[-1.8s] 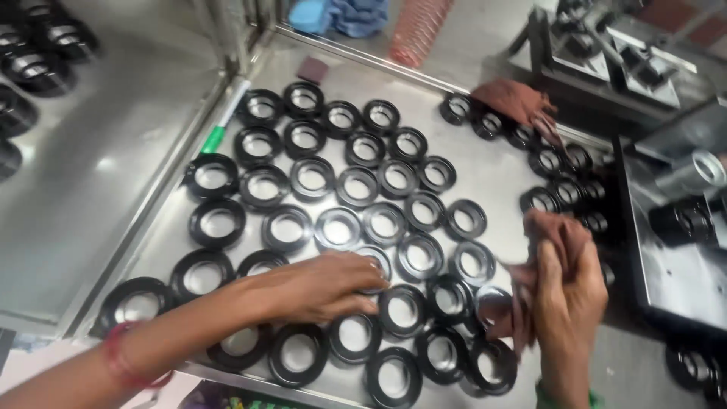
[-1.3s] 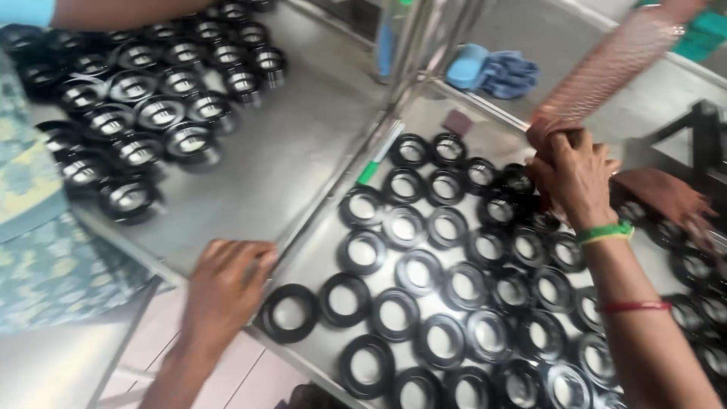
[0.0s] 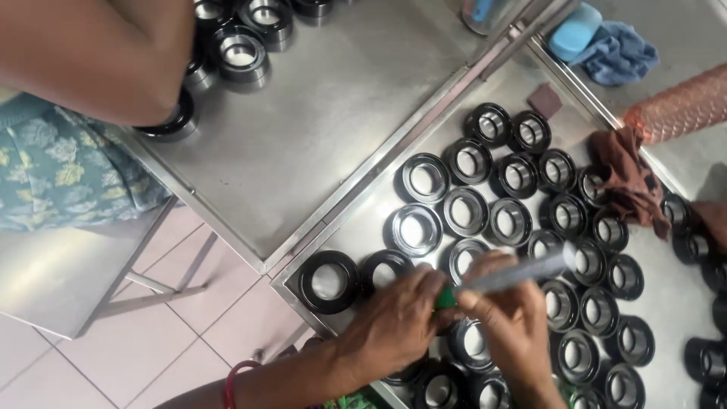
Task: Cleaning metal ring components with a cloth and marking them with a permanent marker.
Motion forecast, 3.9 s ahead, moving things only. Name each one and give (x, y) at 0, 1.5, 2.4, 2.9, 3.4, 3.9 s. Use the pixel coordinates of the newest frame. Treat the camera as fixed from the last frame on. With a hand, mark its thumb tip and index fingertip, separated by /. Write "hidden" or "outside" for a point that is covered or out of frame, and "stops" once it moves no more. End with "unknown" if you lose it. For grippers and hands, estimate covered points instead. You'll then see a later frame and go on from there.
green permanent marker: (509, 276) (481, 145) (474, 192) (410, 238) (407, 225) (472, 240)
green marker cap: (444, 298) hidden (391, 351) hidden hidden hidden
left hand: (459, 310)/(434, 291) (384, 324)/(368, 349) (414, 351)/(378, 343) (268, 263)/(290, 269) (265, 257)/(276, 254) (277, 260)/(283, 255)
right hand: (475, 293)/(473, 280) (449, 130)/(457, 149) (444, 179)/(452, 193) (356, 231)/(370, 235) (357, 221)/(374, 229) (423, 219)/(430, 233)

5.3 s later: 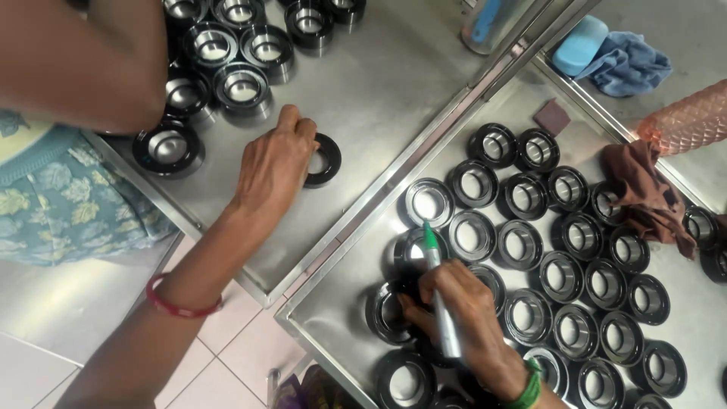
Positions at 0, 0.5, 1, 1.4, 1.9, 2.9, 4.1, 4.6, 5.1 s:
green permanent marker: (440, 290) (429, 84) (610, 161) (520, 148) (563, 143) (561, 116) (611, 156) (590, 180) (656, 194)
black metal ring: (316, 160) (344, 132) stops
black metal ring: (392, 312) (408, 114) (383, 56) stops
black metal ring: (418, 254) (443, 73) (442, 62) stops
black metal ring: (428, 203) (443, 207) (440, 166) (402, 124) (423, 83) stops
black metal ring: (473, 183) (473, 183) (473, 183) (473, 183) (473, 183) (354, 149) (436, 100) stops
black metal ring: (494, 145) (494, 145) (494, 145) (494, 145) (494, 145) (494, 145) (301, 215) (331, 161) (379, 42)
black metal ring: (536, 150) (536, 150) (536, 150) (536, 150) (536, 150) (536, 150) (536, 150) (536, 150) (549, 157)
black metal ring: (524, 195) (524, 195) (524, 195) (524, 195) (524, 195) (524, 195) (524, 195) (524, 195) (529, 211)
left hand: (314, 152)/(308, 141) (431, 245)/(433, 224) (424, 191)/(414, 187) (384, 159)/(373, 144) (441, 186)/(442, 168) (361, 182)/(346, 164) (306, 251)/(288, 230) (347, 192)/(338, 170) (524, 203)/(529, 171)
right hand: (407, 301)/(428, 292) (407, 106)/(425, 88) (623, 134)/(567, 154) (510, 129)/(496, 151) (534, 128)/(523, 144) (550, 96)/(535, 121) (616, 129)/(582, 155) (570, 159)/(557, 182) (643, 168)/(611, 187)

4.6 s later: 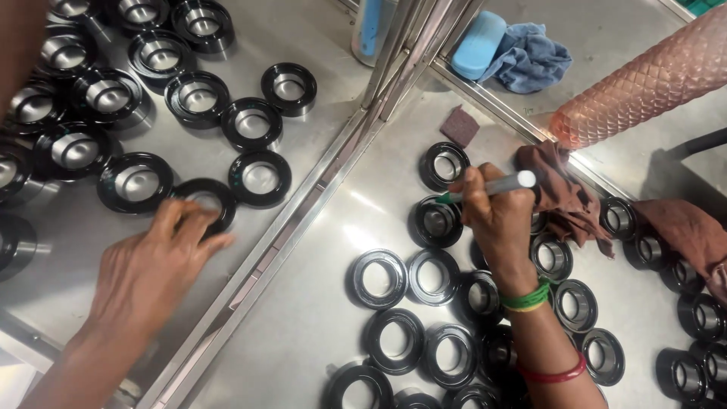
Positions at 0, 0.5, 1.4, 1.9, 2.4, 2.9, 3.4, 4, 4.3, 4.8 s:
green permanent marker: (486, 189) (549, 196) (538, 188) (540, 246) (440, 257) (421, 244) (510, 256) (575, 228) (590, 208) (567, 233)
black metal ring: (204, 206) (234, 59) stops
black metal ring: (444, 166) (452, 163) (137, 263) (158, 181) (181, 143) (206, 101) stops
black metal ring: (437, 220) (440, 223) (186, 321) (225, 211) (255, 118) (263, 115) stops
black metal ring: (377, 278) (377, 278) (377, 278) (377, 278) (377, 278) (375, 275) (291, 231) (214, 193) stops
black metal ring: (433, 276) (433, 276) (433, 276) (433, 276) (433, 276) (433, 276) (433, 276) (439, 274) (445, 262) (437, 254)
black metal ring: (476, 202) (476, 202) (476, 202) (476, 202) (476, 202) (476, 202) (476, 202) (476, 202) (501, 207) (446, 200)
left hand: (225, 241)/(212, 216) (434, 214)/(435, 179) (186, 320)/(159, 281) (220, 205)/(185, 191) (263, 104)/(220, 122) (359, 295)/(365, 279) (283, 268)/(284, 245) (429, 274)/(412, 242) (434, 235)/(464, 205) (434, 238)/(427, 214)
right hand: (462, 169)/(458, 192) (532, 172)/(509, 192) (544, 165)/(514, 187) (584, 231)/(539, 247) (432, 231)/(417, 252) (399, 228)/(404, 247) (491, 234)/(476, 249) (565, 200)/(531, 218) (587, 183)/(555, 201) (554, 208)/(535, 224)

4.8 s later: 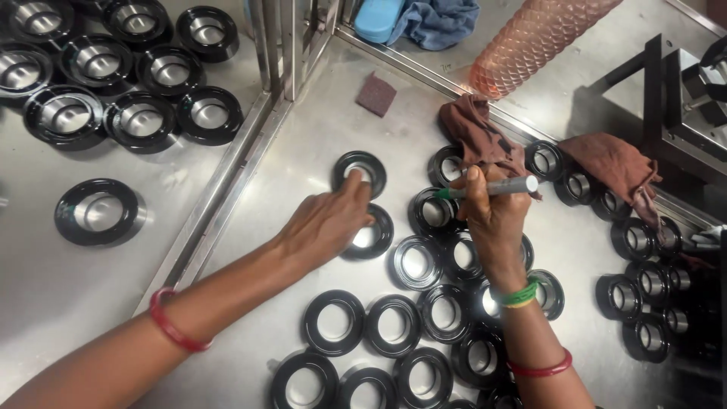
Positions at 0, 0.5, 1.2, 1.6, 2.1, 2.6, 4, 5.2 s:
green permanent marker: (488, 189) (494, 175) (496, 140) (535, 148) (546, 185) (566, 196) (291, 246) (216, 165)
black metal ring: (366, 232) (218, 249) (137, 218) (122, 214) stops
black metal ring: (359, 176) (194, 192) (106, 160) (81, 148) stops
black metal ring: (435, 211) (435, 211) (435, 211) (435, 211) (401, 216) (345, 233) (133, 199) hidden
black metal ring: (451, 167) (451, 167) (451, 167) (451, 167) (411, 163) (332, 180) (25, 240) (12, 268)
black metal ring: (416, 264) (416, 264) (416, 264) (416, 264) (416, 264) (416, 264) (239, 207) (160, 172)
left hand: (369, 216)/(359, 194) (225, 234)/(202, 194) (144, 198)/(118, 157) (397, 216)/(403, 200) (387, 198)/(403, 179) (346, 222)/(334, 192) (129, 219)/(119, 197) (183, 199)/(151, 179)
right hand: (472, 167)/(460, 185) (486, 155)/(473, 174) (492, 118)/(478, 143) (535, 121)/(504, 147) (535, 163)/(516, 182) (557, 174)/(533, 187) (283, 255)/(283, 255) (179, 167)/(198, 154)

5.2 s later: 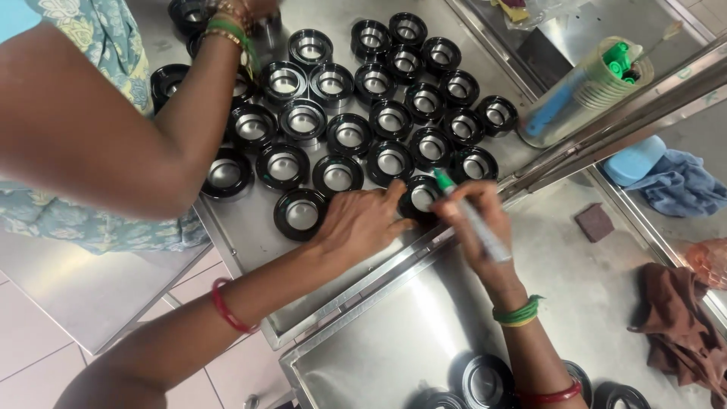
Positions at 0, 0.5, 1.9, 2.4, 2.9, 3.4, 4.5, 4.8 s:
green permanent marker: (471, 216) (585, 295) (520, 408) outside outside outside outside (674, 395)
black metal ring: hidden hidden (462, 401) (462, 401) (462, 401) (471, 400) (428, 340) (428, 340)
black metal ring: hidden hidden (542, 399) (542, 399) (542, 399) (542, 399) (514, 361) (507, 356)
left hand: (412, 219)/(395, 193) (420, 227)/(412, 179) (435, 357)/(432, 348) (434, 343)/(435, 332) (434, 326)/(435, 316) (456, 404)/(454, 370) (484, 384)/(495, 367) (481, 386)/(503, 369)
right hand: (448, 204)/(460, 200) (544, 278)/(543, 263) (486, 375)/(491, 377) outside (451, 405)/outside outside (568, 378)/(560, 390) (647, 362)/(620, 371)

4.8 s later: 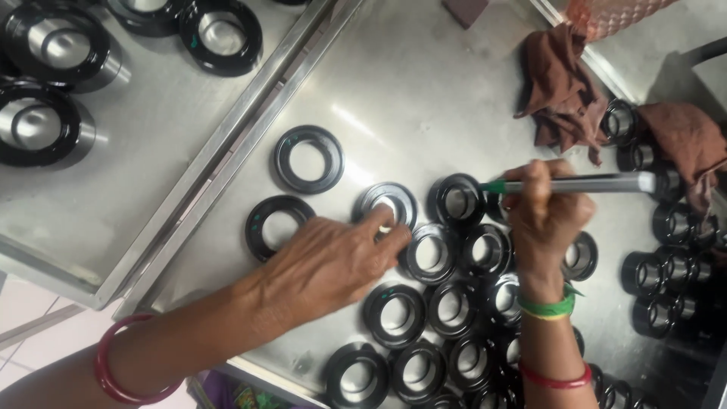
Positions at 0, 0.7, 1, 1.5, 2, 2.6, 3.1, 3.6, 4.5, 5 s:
green permanent marker: (568, 185) (616, 179) (583, 186) (628, 216) (549, 238) (651, 201) (651, 195) (593, 189) (579, 67) (456, 90)
black metal ring: (308, 159) (308, 159) (308, 159) (308, 159) (308, 159) (308, 159) (308, 159) (305, 142) hidden hidden
black metal ring: (385, 211) (384, 211) (389, 216) (384, 216) (374, 152) (419, 156) (404, 148) (404, 148) (335, 119) (321, 112)
black metal ring: (428, 252) (428, 252) (424, 266) (421, 264) (394, 219) (429, 215) (429, 215) (429, 215) (327, 192) (322, 188)
black metal ring: (459, 200) (459, 200) (459, 200) (459, 200) (459, 200) (486, 175) (487, 162) stops
left hand: (373, 251)/(393, 225) (406, 274)/(406, 239) (415, 304)/(432, 245) (414, 275)/(412, 242) (374, 200)/(417, 159) (417, 201)/(428, 193) (442, 250)/(471, 236) (335, 195)/(332, 154) (340, 168)/(328, 151) (332, 170)/(315, 129)
right hand: (540, 161)/(517, 180) (596, 157)/(562, 172) (566, 161)/(549, 180) (610, 188)/(578, 202) (513, 211)/(506, 222) (636, 175)/(611, 190) (639, 175)/(616, 188) (564, 167)/(582, 170) (525, 78)/(533, 56) (424, 126)/(437, 73)

